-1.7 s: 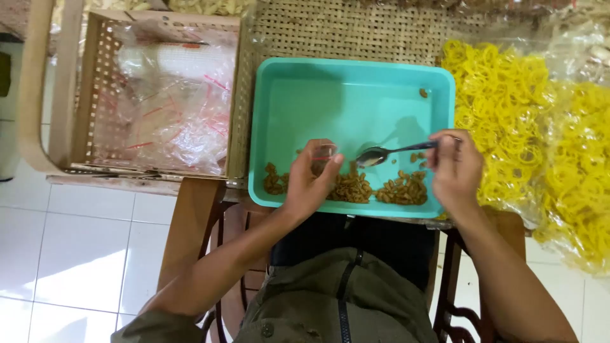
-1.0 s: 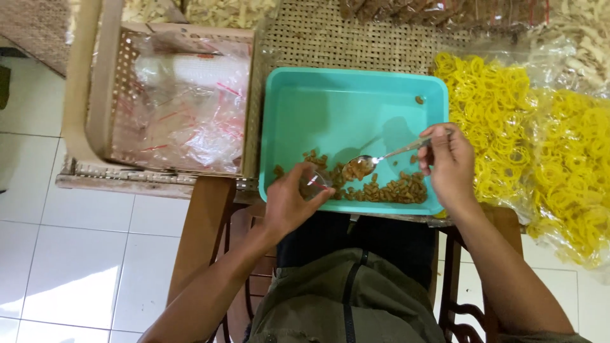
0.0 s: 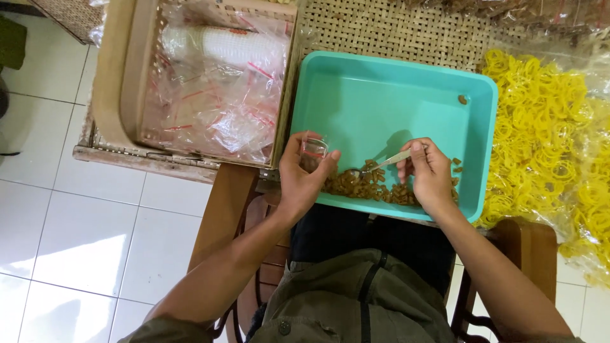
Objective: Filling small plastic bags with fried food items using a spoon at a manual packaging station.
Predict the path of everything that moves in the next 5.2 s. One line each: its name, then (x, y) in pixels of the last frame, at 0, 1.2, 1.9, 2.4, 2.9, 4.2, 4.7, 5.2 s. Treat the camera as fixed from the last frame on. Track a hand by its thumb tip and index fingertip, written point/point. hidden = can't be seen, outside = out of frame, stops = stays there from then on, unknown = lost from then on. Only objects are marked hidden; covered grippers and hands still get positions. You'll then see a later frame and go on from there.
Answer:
metal spoon: (383, 164) (343, 127) (409, 148) (420, 155) (402, 166) (440, 178) (441, 165) (450, 164)
small clear zip bag: (313, 153) (301, 160) (325, 163) (346, 174) (348, 177) (380, 183) (374, 174) (377, 180)
left hand: (338, 152)/(324, 141) (316, 157)/(314, 148) (347, 170)/(338, 158) (367, 186)/(350, 167) (367, 195)/(352, 170) (394, 200)/(382, 168) (390, 179)/(383, 169) (404, 194)/(387, 169)
right hand: (418, 142)/(402, 152) (386, 117)/(369, 119) (460, 117)/(441, 128) (461, 125)/(441, 139) (451, 158)/(426, 164) (511, 171)/(480, 184) (485, 152)/(466, 157) (513, 151)/(488, 154)

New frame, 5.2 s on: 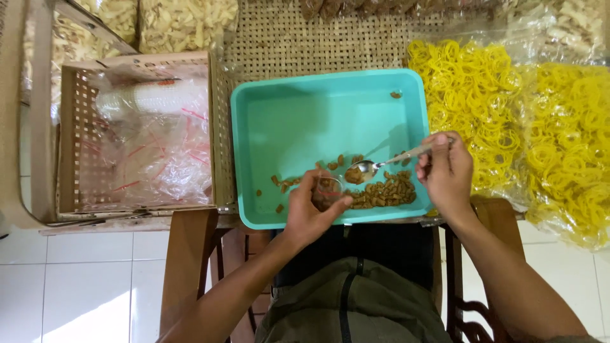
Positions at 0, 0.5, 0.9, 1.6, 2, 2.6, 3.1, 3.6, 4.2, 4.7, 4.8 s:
metal spoon: (393, 160) (392, 169) (376, 174) (384, 176) (399, 161) (392, 168) (381, 178) (376, 172) (398, 157) (397, 162) (393, 167)
left hand: (353, 200)/(333, 180) (354, 201)/(340, 174) (350, 203)/(324, 179) (349, 201)/(335, 176) (329, 185)/(321, 169) (340, 196)/(325, 179) (349, 203)/(334, 180) (333, 188)/(318, 166) (347, 195)/(329, 171) stops
right hand: (444, 137)/(424, 143) (455, 175)/(431, 169) (406, 152)/(391, 160) (448, 171)/(428, 170) (443, 143)/(427, 149) (431, 138)/(413, 150) (440, 182)/(422, 178) (402, 152)/(390, 161) (468, 149)/(445, 150) (434, 136)/(423, 145) (423, 139)/(417, 147)

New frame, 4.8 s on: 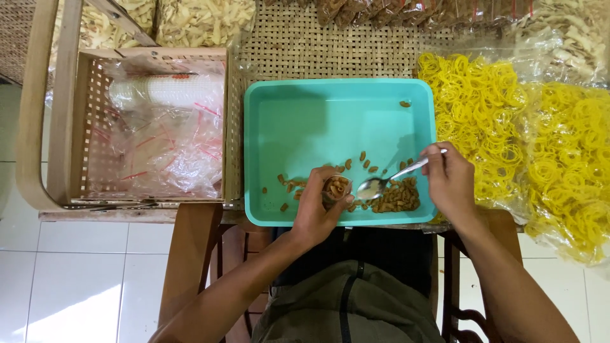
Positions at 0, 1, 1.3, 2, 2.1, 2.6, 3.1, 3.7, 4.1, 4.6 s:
small clear zip bag: (335, 191) (348, 199) (352, 203) (345, 198) (343, 198) (340, 200) (343, 196) stops
left hand: (352, 196)/(339, 172) (351, 196)/(350, 190) (353, 191)/(351, 193) (342, 183)/(342, 183) (340, 181)/(341, 180) (338, 182)/(341, 182) (336, 179)/(337, 178) (338, 179)/(336, 177) (341, 182)/(340, 176) (342, 182)/(344, 176)
right hand: (432, 148)/(424, 155) (356, 195)/(352, 185) (361, 193)/(363, 199) (347, 187)/(350, 186) (345, 185)/(346, 187) (348, 183)/(346, 183) (347, 180)/(346, 181) (342, 188)/(344, 180) (344, 187)/(345, 181) (346, 184)/(352, 185)

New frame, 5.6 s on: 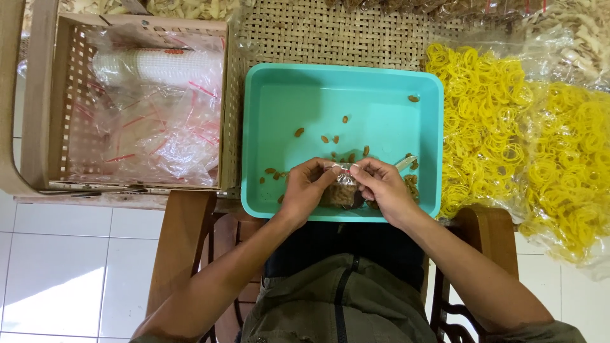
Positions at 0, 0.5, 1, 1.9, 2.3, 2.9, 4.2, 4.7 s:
small clear zip bag: (343, 187) (342, 189) (343, 189) outside outside stops
small clear zip bag: hidden hidden hidden hidden hidden (181, 73) (357, 201) (347, 178)
left hand: (338, 168)/(342, 169) (336, 168)/(339, 172) (318, 160)/(326, 177) (343, 177)/(329, 195) (342, 177)/(341, 190) (343, 181)/(345, 190) (354, 191)/(347, 196) (315, 160)/(325, 169)
right hand: (352, 169)/(352, 174) (342, 177)/(346, 178) (362, 175)/(356, 178) outside outside (216, 97)/(184, 100) (369, 194)/(353, 188) (367, 174)/(363, 174)

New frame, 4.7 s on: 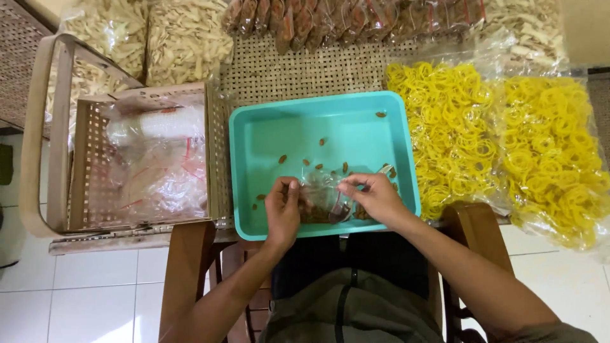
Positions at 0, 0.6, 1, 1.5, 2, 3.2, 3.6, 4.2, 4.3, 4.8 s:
metal spoon: (379, 174) (379, 174) (379, 174) (379, 174) (379, 174) (394, 121) (350, 156) (328, 133) (324, 131) (283, 180)
small clear zip bag: (322, 193) (330, 199) (331, 212) (331, 216) (325, 216) (314, 205) (314, 208) (315, 212) (315, 212) (316, 219)
left hand: (291, 182)/(301, 188) (330, 203)/(326, 205) (338, 223)/(337, 194) (330, 229)/(333, 199) (338, 227)/(332, 211) (337, 220)/(319, 199) (336, 217)/(320, 200) (332, 220)/(318, 205) (334, 221)/(320, 206) (332, 230)/(317, 213)
right hand: (339, 187)/(337, 188) (332, 200)/(334, 202) (332, 218)/(337, 221) (333, 202)/(329, 198) (332, 209)/(331, 193) (394, 154)/(402, 125) (366, 180)/(352, 157) (330, 143)/(327, 142) (323, 140)/(321, 139) (278, 174)/(274, 178)

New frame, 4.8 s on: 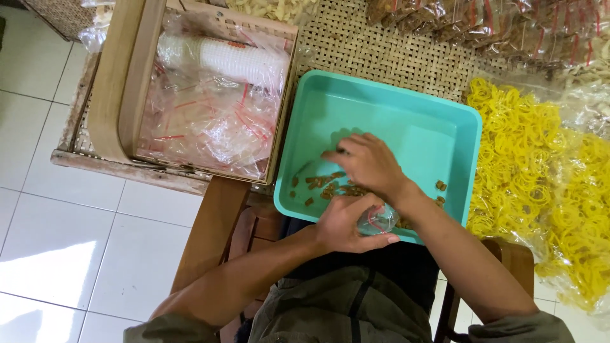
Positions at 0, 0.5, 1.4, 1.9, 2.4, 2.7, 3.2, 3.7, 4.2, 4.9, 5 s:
metal spoon: (326, 160) (407, 183) (479, 178) (447, 187) (467, 190) (480, 174) (428, 181) (473, 179) (469, 165) (437, 175) (456, 172)
small clear zip bag: (377, 218) (372, 209) (372, 198) (374, 198) (376, 204) (376, 198) (367, 189) (374, 199) (370, 191) (363, 184) (369, 188)
left hand: (394, 236)/(380, 213) (391, 225)/(378, 206) (392, 215)/(378, 192) (393, 221)/(378, 194) (397, 231)/(386, 199) (395, 221)/(385, 197) (385, 197)/(377, 185) (395, 222)/(380, 193) (387, 200)/(377, 183) (386, 195)/(368, 178) (388, 203)/(371, 183)
right hand: (336, 156)/(327, 158) (416, 183)/(410, 185) (502, 170)/(494, 167) (462, 171)/(454, 177) (492, 173)/(493, 173) (510, 166)/(507, 166) (441, 164)/(438, 166) (504, 166)/(504, 167) (501, 167)/(502, 166) (472, 162)/(470, 163) (496, 162)/(495, 162)

